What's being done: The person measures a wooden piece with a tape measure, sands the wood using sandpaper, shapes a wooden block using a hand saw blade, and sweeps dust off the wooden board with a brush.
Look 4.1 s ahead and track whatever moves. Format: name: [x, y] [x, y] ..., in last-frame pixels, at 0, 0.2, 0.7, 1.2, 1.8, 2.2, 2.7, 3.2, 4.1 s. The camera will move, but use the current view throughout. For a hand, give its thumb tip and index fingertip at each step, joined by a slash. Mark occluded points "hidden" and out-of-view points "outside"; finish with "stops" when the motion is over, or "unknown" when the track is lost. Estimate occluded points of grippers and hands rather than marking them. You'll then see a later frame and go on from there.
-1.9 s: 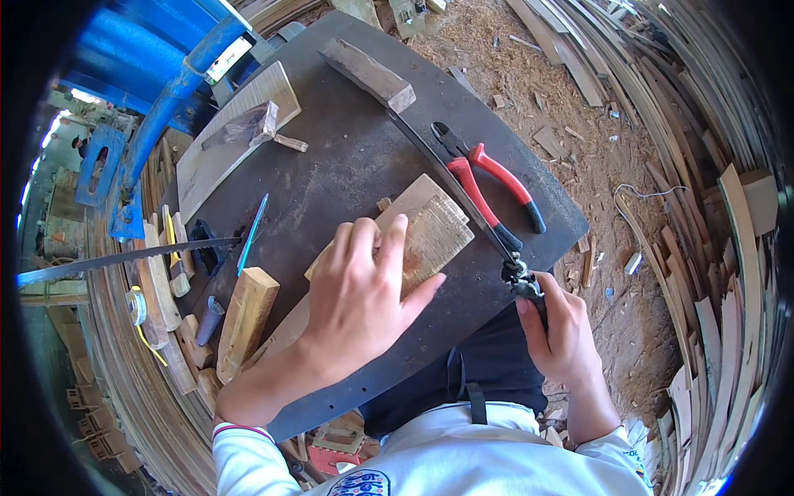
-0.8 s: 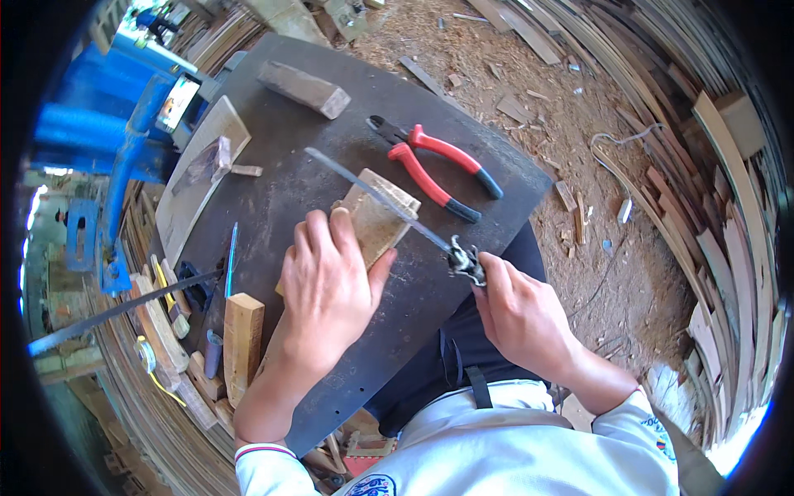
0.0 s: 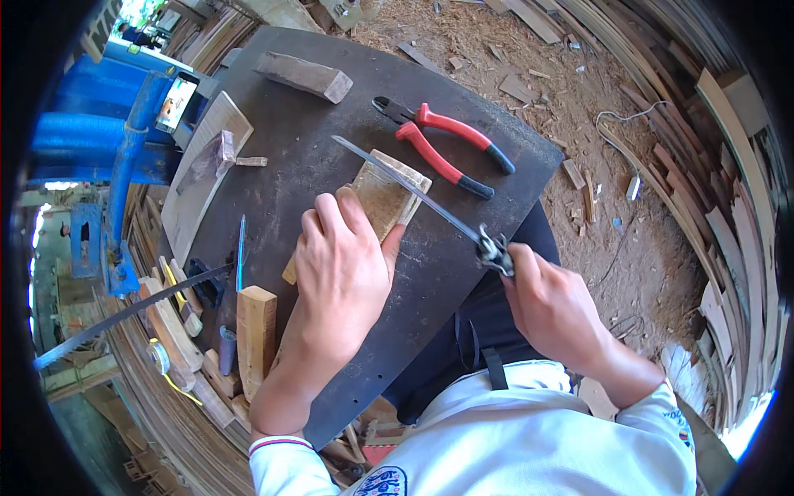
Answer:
hand saw blade with black handle: [457, 222] [396, 178] [416, 191] [444, 212] [445, 217] [445, 205] [407, 184] [465, 208] [407, 183]
rough wooden block with notched edge: [381, 198] [378, 198] [376, 196] [373, 198] [371, 200] [371, 197] [366, 197] [382, 195] [363, 197]
right hand: [501, 275]/[509, 265] [479, 252]/[484, 240] [486, 245]/[488, 229] [499, 252]/[499, 238] [503, 255]/[506, 242] [502, 240]/[502, 226] [495, 232]/[488, 210] [513, 244]/[511, 229] [497, 236]/[494, 223]

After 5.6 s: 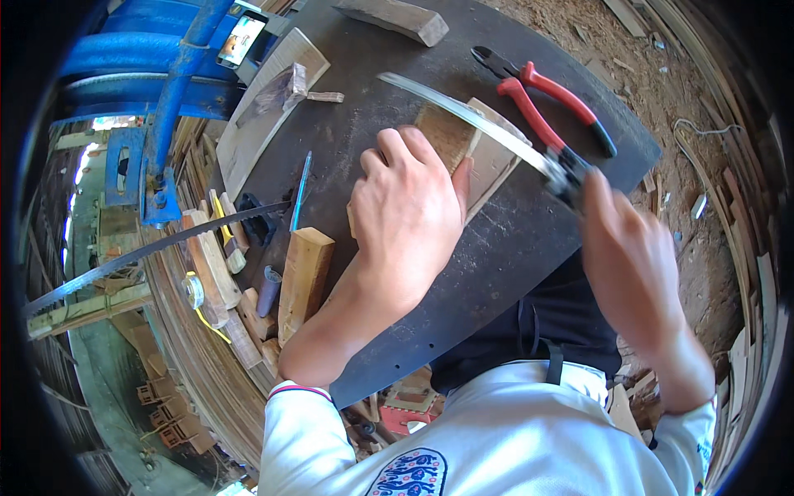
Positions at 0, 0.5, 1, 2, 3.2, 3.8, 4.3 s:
hand saw blade with black handle: [521, 149] [494, 125] [527, 138] [527, 153] [537, 153] [554, 173] [496, 126]
rough wooden block with notched edge: [445, 136] [456, 138] [471, 141] [458, 142] [498, 138] [499, 135] [487, 143]
left hand: [460, 159]/[406, 151] [473, 167]/[418, 153] [480, 174]/[424, 152] [475, 172]/[418, 142] [502, 181]/[449, 127] [504, 176]/[449, 126] [497, 179]/[447, 130]
right hand: [589, 208]/[592, 192] [584, 196]/[580, 168] [592, 218]/[595, 191] [578, 223]/[591, 205] [566, 213]/[581, 211] [564, 219]/[584, 211] [544, 193]/[571, 184]

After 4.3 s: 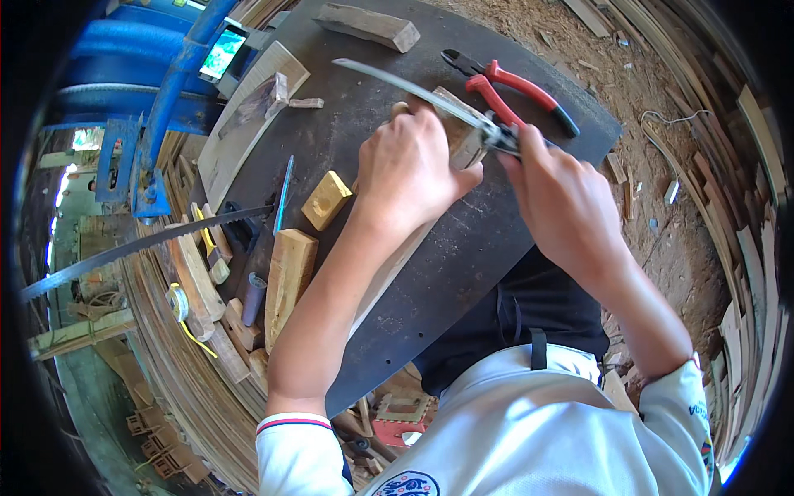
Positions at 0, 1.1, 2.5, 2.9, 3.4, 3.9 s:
hand saw blade with black handle: [466, 118] [466, 114] [536, 179] [537, 179] [540, 180] [560, 205]
rough wooden block with notched edge: [459, 136] [464, 136] [488, 147] stops
left hand: [470, 169]/[421, 128] [476, 166]/[422, 122] [486, 181]/[441, 127] [489, 180]/[437, 130] [488, 181]/[442, 126] [493, 182]/[447, 127]
right hand: [515, 175]/[540, 165] [532, 179]/[544, 164] [563, 236]/[577, 225] [566, 235]/[575, 218] [567, 242]/[578, 229] [584, 265]/[594, 253]

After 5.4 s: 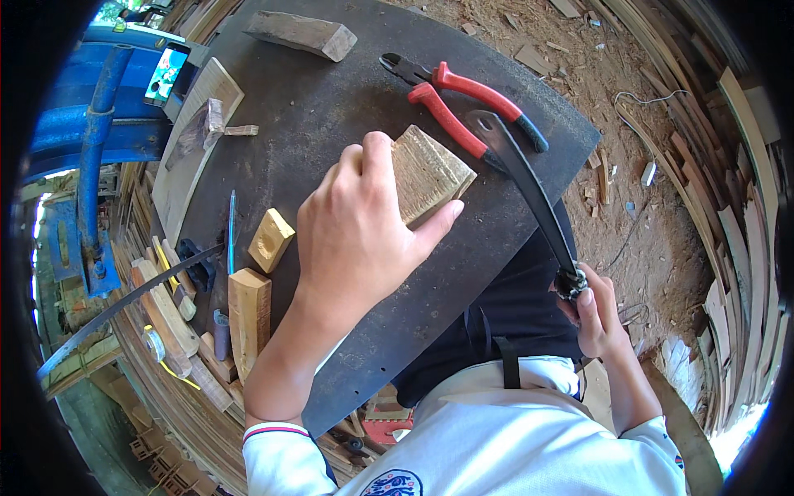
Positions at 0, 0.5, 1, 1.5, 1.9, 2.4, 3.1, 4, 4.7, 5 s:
hand saw blade with black handle: [543, 216] [505, 234] [500, 246] [504, 240] [513, 221] [524, 203] [504, 206] [498, 194] [512, 187] [514, 174]
rough wooden block with notched edge: [424, 174] [426, 174] [430, 174] [431, 172] [434, 171] [426, 163] [378, 161] [376, 132] [418, 144] [420, 140]
left hand: [446, 206]/[386, 156] [445, 204]/[384, 151] [445, 206]/[385, 148] [445, 206]/[386, 146] [454, 205]/[386, 147] [453, 188]/[384, 146] [457, 205]/[351, 108] [440, 159]/[372, 106] [472, 169]/[395, 104] [463, 168]/[391, 96]
right hand: [584, 292]/[556, 289] [544, 291]/[541, 284] [538, 294]/[537, 278] [539, 292]/[539, 277] [544, 284]/[546, 274] [547, 266]/[551, 262] [516, 257]/[519, 252] [515, 253]/[521, 252] [521, 252]/[521, 255] [531, 247]/[527, 257]

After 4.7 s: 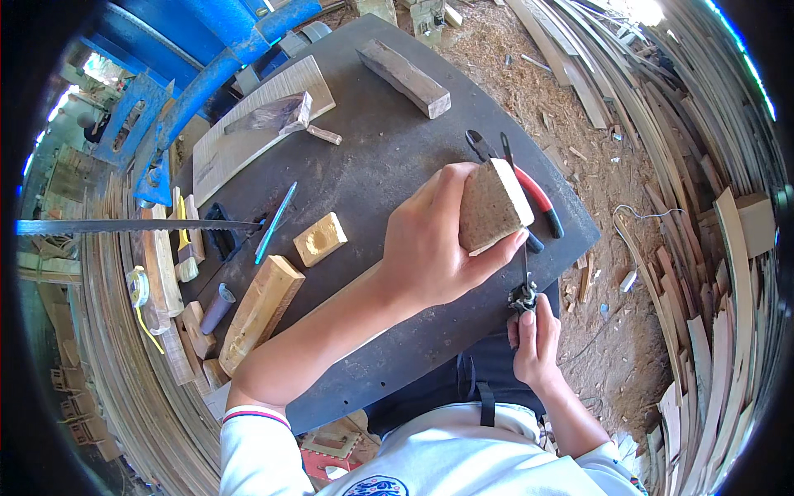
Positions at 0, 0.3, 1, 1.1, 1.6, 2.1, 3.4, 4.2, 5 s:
hand saw blade with black handle: [526, 260] [531, 251] [557, 239] [554, 238] [550, 230] [549, 239] [533, 225] [526, 242] [518, 259]
rough wooden block with notched edge: [493, 207] [494, 205] [499, 197] [499, 197] [500, 198] [473, 207] [482, 200] [489, 200] [480, 222]
left hand: [523, 234]/[486, 174] [515, 232]/[484, 168] [506, 226]/[474, 162] [507, 226]/[475, 162] [506, 225]/[475, 163] [496, 242]/[462, 166] [503, 229]/[468, 156] [491, 229]/[456, 179] [470, 266]/[451, 198]
right hand: [523, 310]/[518, 315] [532, 307]/[523, 317] [549, 310]/[536, 317] [548, 307]/[539, 315] [554, 295]/[542, 310] [546, 316]/[521, 312] [530, 306]/[493, 309] [537, 296]/[498, 317] [533, 306]/[493, 328]

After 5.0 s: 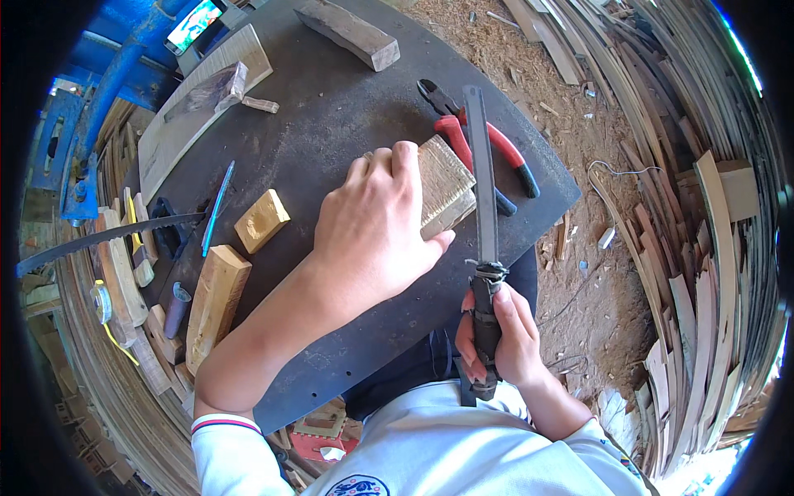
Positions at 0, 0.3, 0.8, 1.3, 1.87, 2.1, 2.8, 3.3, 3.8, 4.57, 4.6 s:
hand saw blade with black handle: [488, 223] [495, 214] [485, 212] [490, 207] [491, 208] [480, 194] [479, 187] [493, 206] [495, 219] [498, 219] [489, 211]
rough wooden block with notched edge: [440, 184] [442, 177] [442, 177] [442, 181] [441, 183] [426, 171] [447, 188] [440, 178] [435, 186] stops
left hand: [433, 234]/[404, 158] [435, 231]/[405, 161] [436, 233]/[407, 166] [454, 220]/[402, 168] [460, 204]/[403, 171] [436, 192]/[385, 165] [462, 207]/[406, 177] [448, 204]/[399, 171] [448, 204]/[400, 174] [456, 203]/[405, 169] [456, 204]/[404, 169]
right hand: [508, 278]/[464, 304] [525, 274]/[491, 291] [514, 273]/[512, 264] [515, 274]/[519, 249] [521, 270]/[531, 228] [514, 258]/[522, 217] [526, 258]/[529, 212] [526, 264]/[531, 218] [525, 278]/[535, 234] [524, 263]/[531, 219] [520, 260]/[528, 215]

